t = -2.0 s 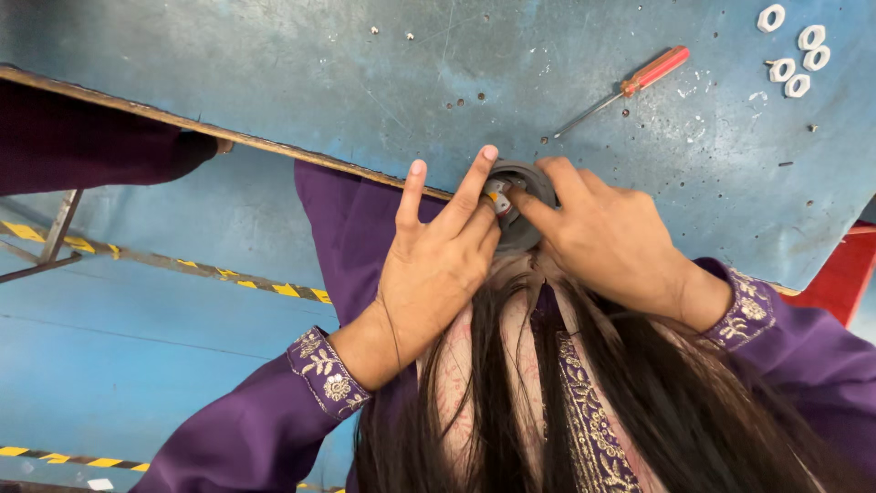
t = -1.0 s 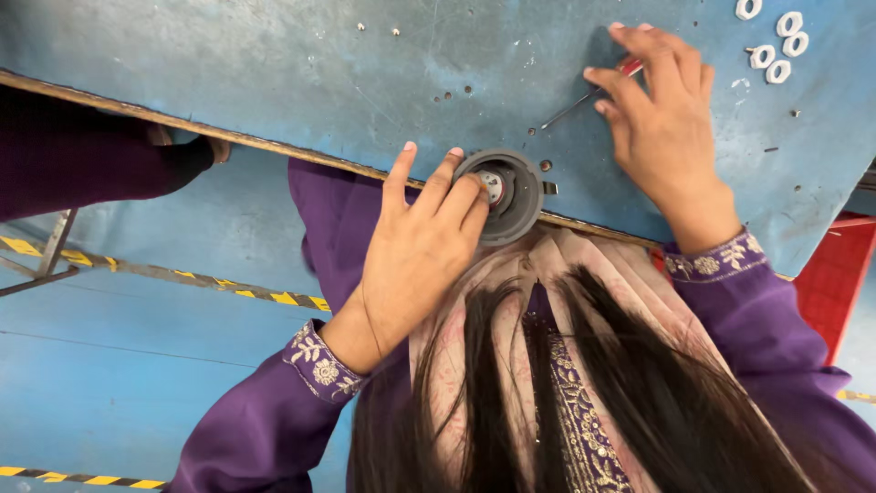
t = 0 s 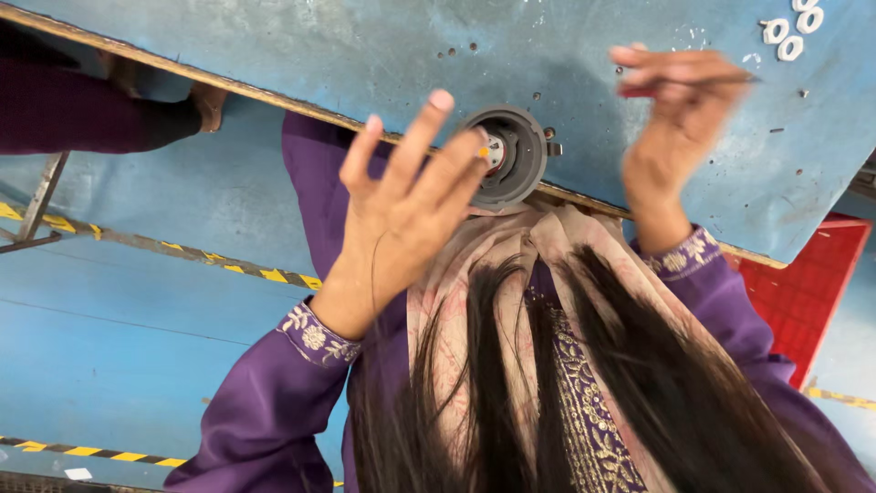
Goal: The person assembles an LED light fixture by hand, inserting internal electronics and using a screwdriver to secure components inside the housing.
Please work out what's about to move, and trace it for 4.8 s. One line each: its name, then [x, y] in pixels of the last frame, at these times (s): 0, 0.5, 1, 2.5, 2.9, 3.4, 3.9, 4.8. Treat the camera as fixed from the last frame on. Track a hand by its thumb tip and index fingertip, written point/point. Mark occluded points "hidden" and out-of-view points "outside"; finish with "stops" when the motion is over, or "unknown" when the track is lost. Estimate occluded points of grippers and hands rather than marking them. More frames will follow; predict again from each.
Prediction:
red-handled screwdriver: [680, 85] [656, 90] [584, 168] [528, 171] [524, 134] [522, 120] [538, 174] [535, 158]
round gray fixture housing: [498, 157] [492, 159] [481, 166] [480, 157] [480, 157] [478, 156] [484, 161] [486, 162]
small round white LED module: [487, 151] [480, 152] [472, 155] [468, 151] [467, 151] [468, 151] [478, 152] [479, 154]
left hand: [465, 177]/[474, 162] [456, 179]/[457, 176] [458, 198]/[462, 167] [454, 193]/[453, 169] [453, 192]/[454, 166] [453, 197]/[457, 165] [451, 202]/[457, 170] [449, 199]/[464, 172]
right hand: [660, 74]/[652, 63] [618, 100]/[635, 64] [585, 194]/[634, 156] [522, 184]/[545, 162] [519, 122]/[539, 117] [521, 110]/[538, 102] [544, 195]/[555, 160] [525, 176]/[547, 151]

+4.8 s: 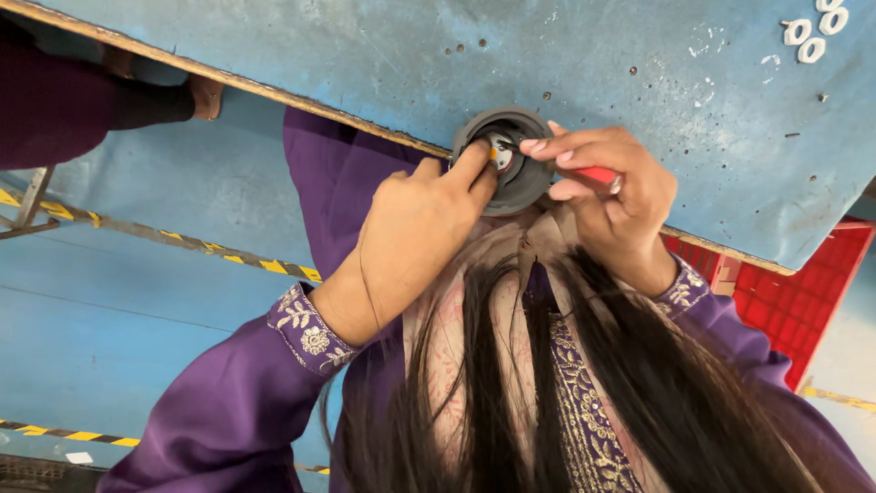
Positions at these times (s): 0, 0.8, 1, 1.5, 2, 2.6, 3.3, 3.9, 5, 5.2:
red-handled screwdriver: [560, 162] [561, 133] [560, 119] [558, 119] [549, 120] [535, 133] [526, 139] [540, 165] [556, 148] [559, 150]
right hand: [546, 178]/[571, 154] [555, 128]/[583, 112] [552, 110]/[589, 91] [553, 109]/[585, 85] [547, 108]/[568, 84] [526, 134]/[539, 108] [518, 141]/[524, 123] [533, 157]/[554, 172] [548, 152]/[572, 134] [549, 154]/[578, 134]

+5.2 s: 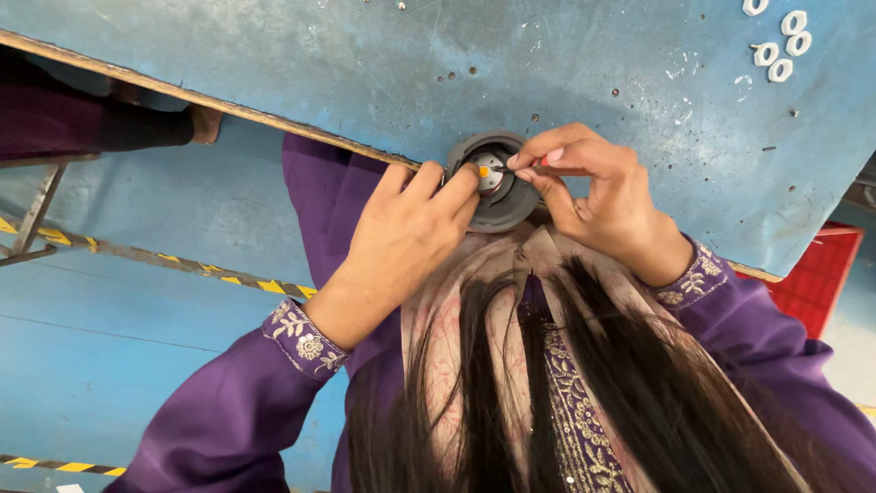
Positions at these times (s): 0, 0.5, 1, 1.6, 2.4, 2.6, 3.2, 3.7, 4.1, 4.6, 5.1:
red-handled screwdriver: [541, 163] [541, 162] [540, 161] [538, 156] [692, 66] [590, 50] hidden hidden hidden hidden hidden
left hand: [453, 218]/[460, 190] [450, 217]/[468, 188] [453, 212]/[476, 183] [452, 197]/[451, 182] [458, 194]/[468, 170] [460, 188]/[469, 175] [455, 175]/[454, 166] [456, 177]/[460, 163] [462, 179]/[452, 185] [461, 184]/[456, 177] [462, 187]/[455, 189]
right hand: [533, 167]/[556, 147] [532, 168]/[554, 152] [533, 161]/[560, 155] [530, 158]/[558, 148] [677, 56]/[761, 34] [619, 62]/[689, 11] [523, 207]/[504, 162] [516, 206]/[507, 170] [507, 202]/[503, 167] [518, 204]/[502, 175] [519, 207]/[499, 181]

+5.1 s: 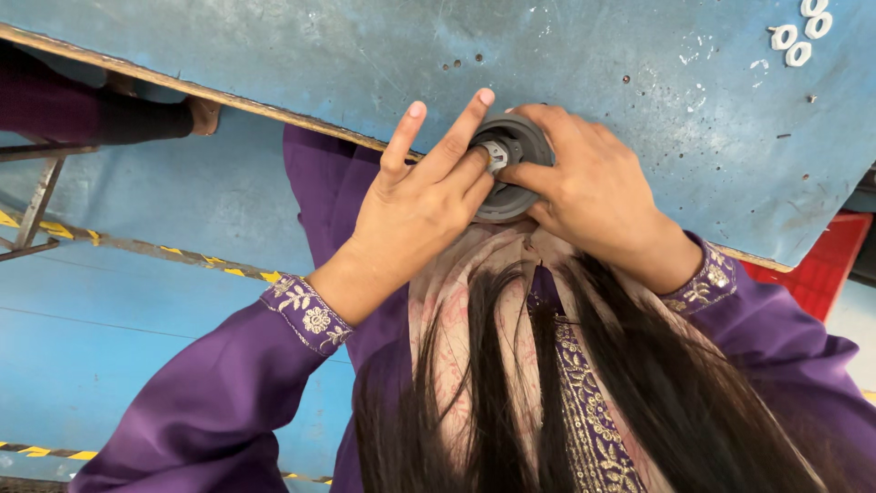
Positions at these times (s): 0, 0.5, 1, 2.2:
round gray fixture housing: [504, 167] [513, 147] [512, 162] [515, 165]
left hand: [472, 175]/[465, 178] [488, 183]/[491, 162] [482, 183]/[498, 155] [473, 170]/[474, 154]
right hand: [528, 196]/[509, 170] [549, 181]/[528, 126] [558, 161]/[574, 64] [521, 205]/[513, 167]

